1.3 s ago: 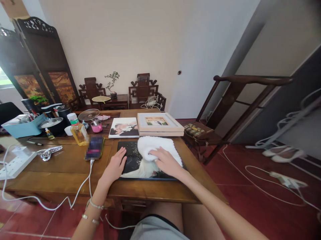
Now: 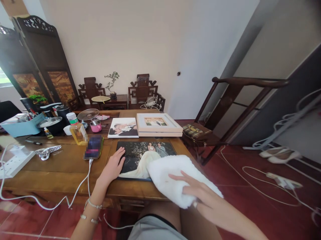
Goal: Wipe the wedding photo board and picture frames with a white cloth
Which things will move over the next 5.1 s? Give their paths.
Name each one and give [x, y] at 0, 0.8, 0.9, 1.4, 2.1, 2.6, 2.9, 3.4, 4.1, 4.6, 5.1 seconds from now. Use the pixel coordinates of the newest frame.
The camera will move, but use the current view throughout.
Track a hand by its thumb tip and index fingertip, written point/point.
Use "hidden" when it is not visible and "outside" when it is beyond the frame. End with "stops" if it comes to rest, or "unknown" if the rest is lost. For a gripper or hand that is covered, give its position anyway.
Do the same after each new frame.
white fluffy cloth: [182, 179] [184, 179] [184, 178] [167, 144] [165, 147] [161, 174] [163, 154] [152, 164] [146, 151] [172, 164] [137, 164]
left hand: [125, 157]/[127, 151] [125, 157]/[127, 151] [125, 157]/[127, 151] [125, 157]/[128, 151] [125, 157]/[127, 151] [125, 157]/[127, 151] [125, 158]/[127, 151] [125, 158]/[127, 151] [124, 157]/[127, 151] [124, 157]/[127, 152] [120, 151]/[123, 144]
right hand: [199, 205]/[178, 198] [200, 208]/[179, 201] [203, 209]/[182, 203] [169, 156]/[157, 152] [170, 160]/[157, 157] [171, 201]/[154, 199] [170, 169]/[156, 167] [158, 185]/[142, 183] [145, 167]/[133, 162] [178, 186]/[162, 181] [143, 187]/[128, 188]

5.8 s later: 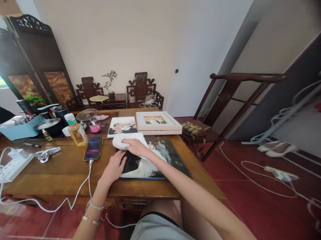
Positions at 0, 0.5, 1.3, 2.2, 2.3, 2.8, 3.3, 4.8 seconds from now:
white fluffy cloth: [129, 141] [172, 143] [170, 145] [168, 144] [167, 142] [181, 176] [160, 141] [155, 163]
right hand: [130, 147]/[119, 144] [172, 155]/[162, 151] [175, 157]/[166, 153] [176, 161]/[165, 158] [171, 153]/[160, 150] [198, 204]/[178, 201] [162, 151]/[150, 148] [163, 185]/[149, 183]

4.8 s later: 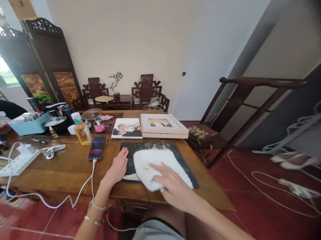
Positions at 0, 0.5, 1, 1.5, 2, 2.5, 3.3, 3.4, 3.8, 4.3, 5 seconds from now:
white fluffy cloth: [160, 167] [149, 152] [183, 165] [142, 168] [171, 155] [138, 142] [189, 183] [187, 175] [173, 144] [191, 187] [178, 157]
left hand: [127, 159]/[130, 151] [127, 158]/[130, 150] [126, 159]/[130, 151] [124, 153]/[127, 145] [129, 158]/[132, 152] [129, 158]/[133, 152] [129, 159]/[132, 152] [129, 159]/[132, 153] [128, 158]/[131, 152] stops
right hand: [167, 190]/[152, 187] [149, 167]/[137, 163] [185, 184]/[172, 179] [149, 192]/[133, 192] [170, 168]/[158, 164] [138, 151]/[128, 150] [206, 209]/[197, 210] [200, 197]/[193, 198] [174, 154]/[168, 154] [206, 213]/[191, 211] [183, 175]/[172, 172]

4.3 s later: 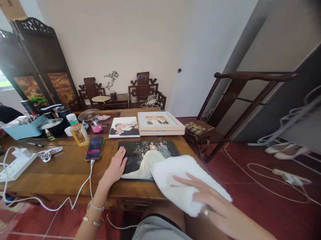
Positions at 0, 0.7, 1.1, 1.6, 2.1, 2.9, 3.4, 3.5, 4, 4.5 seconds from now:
white fluffy cloth: [188, 182] [174, 154] [176, 167] [166, 151] [162, 153] [165, 174] [147, 146] [149, 157] [153, 151] [142, 165]
left hand: [126, 158]/[127, 150] [126, 158]/[128, 150] [126, 158]/[128, 150] [125, 158]/[128, 149] [125, 158]/[128, 150] [126, 158]/[128, 151] [126, 158]/[128, 150] [126, 158]/[128, 151] [126, 158]/[128, 151] [120, 152]/[122, 143]
right hand: [202, 207]/[188, 206] [180, 171]/[170, 169] [189, 189]/[175, 188] [170, 167]/[158, 165] [167, 169]/[156, 168] [170, 197]/[157, 197] [138, 158]/[136, 155] [141, 173]/[138, 171] [146, 162]/[143, 160] [142, 188]/[137, 188]

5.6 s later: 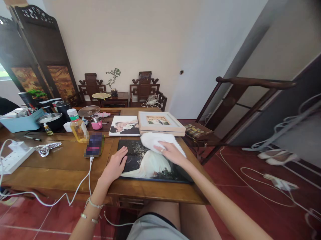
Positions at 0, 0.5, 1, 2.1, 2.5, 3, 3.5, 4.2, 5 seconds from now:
white fluffy cloth: [162, 143] [186, 172] [169, 145] [169, 146] [173, 159] [169, 157] [167, 160] [155, 142] [152, 151]
right hand: [155, 146]/[157, 152] [183, 190]/[189, 197] [165, 150]/[172, 156] [164, 152]/[171, 158] [169, 172]/[172, 177] [163, 169]/[163, 171] [162, 176]/[161, 179] [147, 148]/[148, 151] [145, 160]/[143, 160]

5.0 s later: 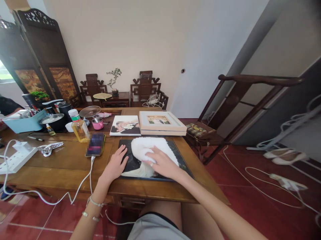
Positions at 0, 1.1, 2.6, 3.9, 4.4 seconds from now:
white fluffy cloth: [153, 151] [145, 151] [174, 147] [187, 176] [170, 143]
left hand: [128, 157]/[129, 149] [122, 149]/[125, 143] [127, 155]/[128, 148] stops
right hand: [146, 160]/[143, 160] [136, 162]/[133, 160] [167, 154]/[170, 159] [184, 196]/[187, 200] [163, 146]/[168, 152]

